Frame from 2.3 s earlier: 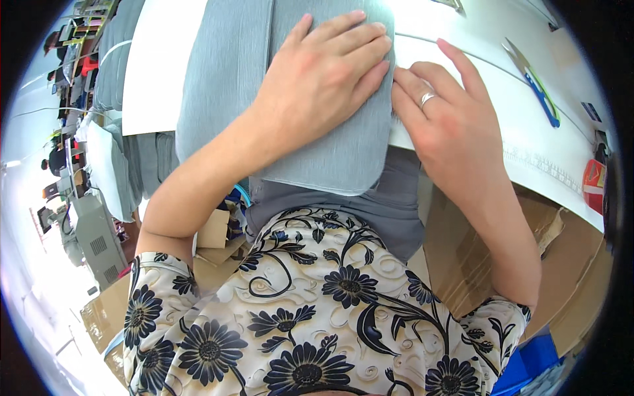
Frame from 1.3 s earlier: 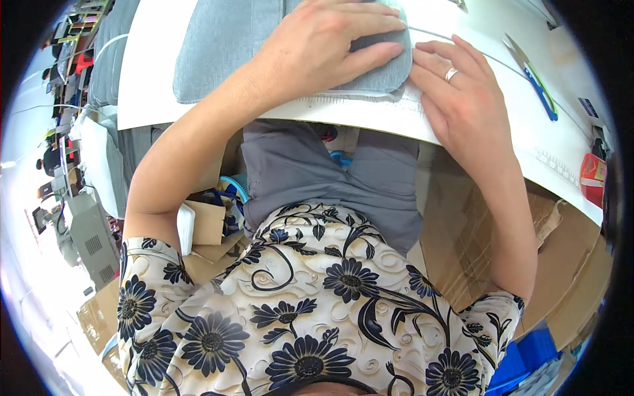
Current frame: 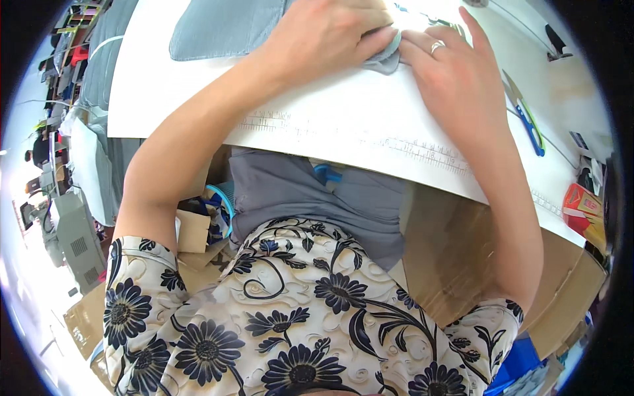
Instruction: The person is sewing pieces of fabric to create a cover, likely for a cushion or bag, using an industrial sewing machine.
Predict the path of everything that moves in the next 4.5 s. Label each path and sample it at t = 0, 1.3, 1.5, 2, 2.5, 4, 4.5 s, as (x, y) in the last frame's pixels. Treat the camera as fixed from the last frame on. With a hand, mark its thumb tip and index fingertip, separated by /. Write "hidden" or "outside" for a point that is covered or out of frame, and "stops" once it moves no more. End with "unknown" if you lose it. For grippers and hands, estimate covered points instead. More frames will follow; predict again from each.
gray fabric cover: (272, 12) (210, 43) (199, 49) (233, 25) (243, 10) (243, 54) (290, 37)
left hand: (384, 35)/(380, 19) (358, 21)/(384, 13) (354, 36)/(384, 24) outside (319, 43)/(345, 24) (173, 104)/(188, 102) (274, 120)/(292, 121)
right hand: (422, 61)/(406, 43) (397, 31)/(402, 27) (397, 42)/(394, 28) (398, 34)/(399, 29) (401, 41)/(396, 32) (457, 36)/(447, 24) (316, 53)/(301, 36)

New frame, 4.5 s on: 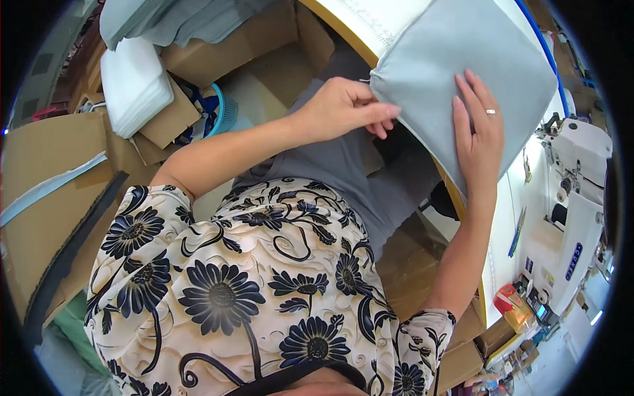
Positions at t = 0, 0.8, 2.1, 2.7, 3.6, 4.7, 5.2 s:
gray fabric cover: (461, 79) (456, 112) (441, 63) (425, 74) (426, 72) (425, 79) (441, 63)
blue-handled thread snips: (517, 233) hidden (440, 195) (429, 170) (420, 181) (430, 197) (517, 218)
left hand: (393, 110)/(394, 118) (379, 82)/(386, 92) (426, 122)/(454, 131) (414, 132)/(435, 133) (410, 136)/(429, 139) (405, 146)/(436, 149) (399, 112)/(433, 123)
right hand: (459, 102)/(459, 81) (523, 215)/(530, 210) (444, 195)/(422, 178) (415, 163)/(408, 161) (399, 166)/(395, 162) (410, 178)/(401, 174) (512, 208)/(520, 211)

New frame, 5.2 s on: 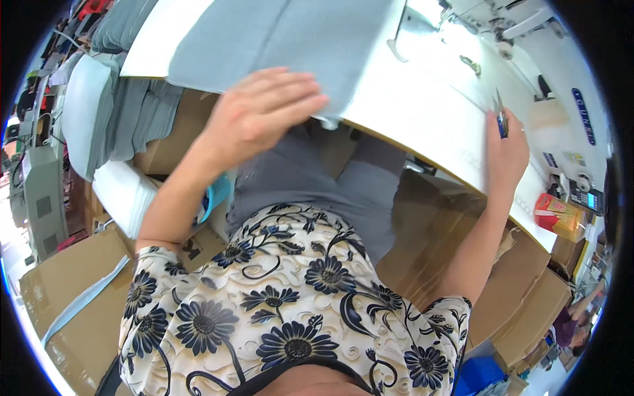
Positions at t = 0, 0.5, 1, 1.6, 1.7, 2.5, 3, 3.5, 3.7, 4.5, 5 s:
gray fabric cover: (287, 42) outside (282, 25) (291, 25) (289, 25) (292, 28) (287, 30) (280, 31) (284, 29) (282, 30) outside
right hand: (493, 112)/(506, 109) (496, 112)/(502, 106) (487, 111)/(488, 102) (407, 102)/(400, 84) (406, 103)/(397, 85) (402, 101)/(390, 79) (399, 103)/(389, 82) (397, 105)/(389, 85) (397, 107)/(391, 88) (400, 115)/(393, 104) (422, 75)/(414, 63)

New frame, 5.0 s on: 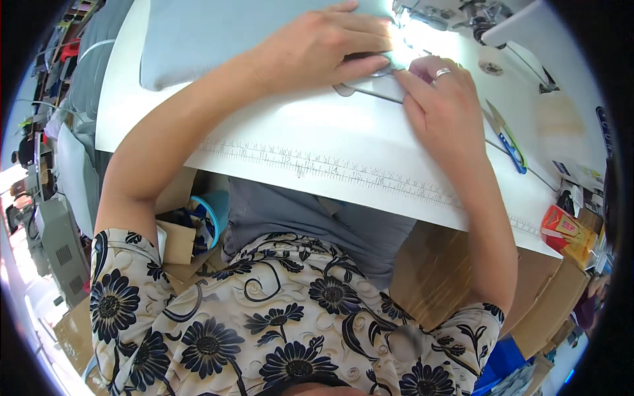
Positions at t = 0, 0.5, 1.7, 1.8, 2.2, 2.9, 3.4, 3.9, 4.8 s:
gray fabric cover: (260, 20) (267, 17) (214, 34) (189, 31) (193, 54) (225, 51) (226, 56) (237, 85) (260, 113)
left hand: (380, 62)/(386, 42) (377, 53)/(384, 37) (340, 73)/(357, 64) (341, 66)/(357, 59) (345, 74)/(358, 68) (371, 59)/(382, 50) (381, 56)/(385, 48) (369, 64)/(379, 52) (378, 77)/(390, 59)
right hand: (412, 90)/(402, 78) (413, 80)/(402, 66) (405, 86)/(387, 65) (405, 85)/(386, 64) (402, 85)/(383, 66) (424, 73)/(410, 51) (430, 68)/(421, 54) (417, 74)/(402, 54) (422, 76)/(411, 60)

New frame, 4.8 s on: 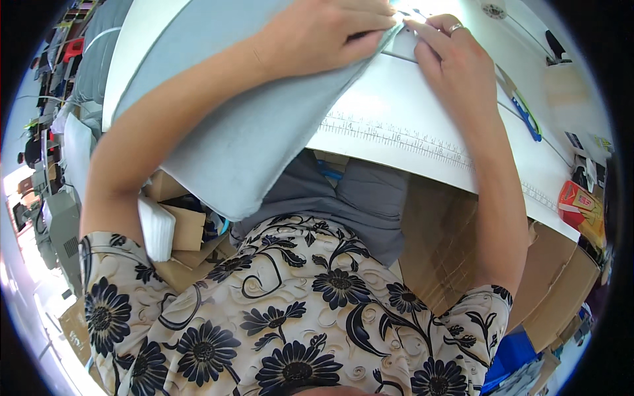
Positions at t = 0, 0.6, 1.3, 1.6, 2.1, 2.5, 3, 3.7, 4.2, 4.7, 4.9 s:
gray fabric cover: (248, 89) (264, 101) (260, 101) (269, 104) (285, 104) (288, 96) (281, 96) (268, 84) (267, 77) (315, 74) (301, 74)
blue-handled thread snips: (521, 107) (521, 107) (521, 107) (521, 107) (521, 107) (521, 107) (521, 107) (521, 107) (521, 107) (521, 107) (524, 93)
left hand: (375, 41)/(387, 22) (364, 51)/(385, 29) (365, 41)/(382, 17) (376, 43)/(389, 20) (389, 34)/(390, 14) (392, 23)/(389, 8) (371, 29)/(376, 10) (300, 82)/(312, 63) (301, 103)/(319, 73) (292, 83)/(303, 60) (308, 154)/(309, 146)
right hand: (423, 40)/(409, 23) (418, 46)/(406, 33) (421, 44)/(405, 24) (423, 42)/(408, 22) (424, 42)/(412, 24) (422, 41)/(413, 27) (421, 45)/(412, 33) (345, 144)/(328, 140) (360, 129)/(338, 133) (466, 136)/(462, 122) (529, 104)/(534, 92)

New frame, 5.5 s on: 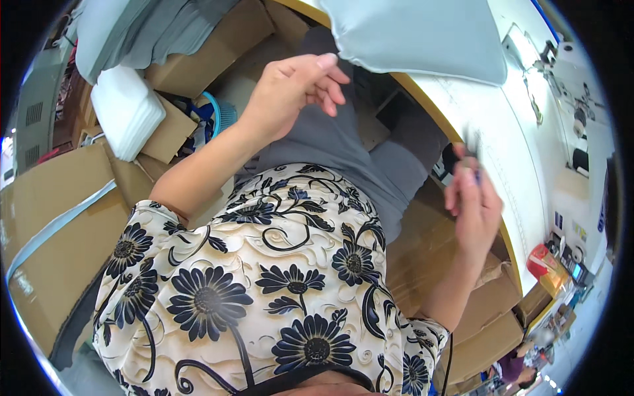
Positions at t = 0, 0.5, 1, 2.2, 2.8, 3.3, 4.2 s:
gray fabric cover: (416, 25) (407, 19) (402, 27) (397, 28) (395, 29) (403, 30) (372, 32)
blue-handled thread snips: (474, 158) (400, 129) (370, 101) (366, 107) (359, 101) (353, 97) hidden
left hand: (328, 58)/(344, 83) (352, 71)/(362, 84) (341, 82)/(351, 94) (331, 93)/(346, 109) (331, 89)/(344, 104) (331, 90)/(345, 103) (279, 83)/(288, 73)
right hand: (470, 170)/(456, 158) (411, 114)/(389, 138) (380, 101)/(372, 125) (375, 112)/(371, 129) (368, 106)/(362, 123) (360, 102)/(359, 112) (511, 156)/(510, 148)

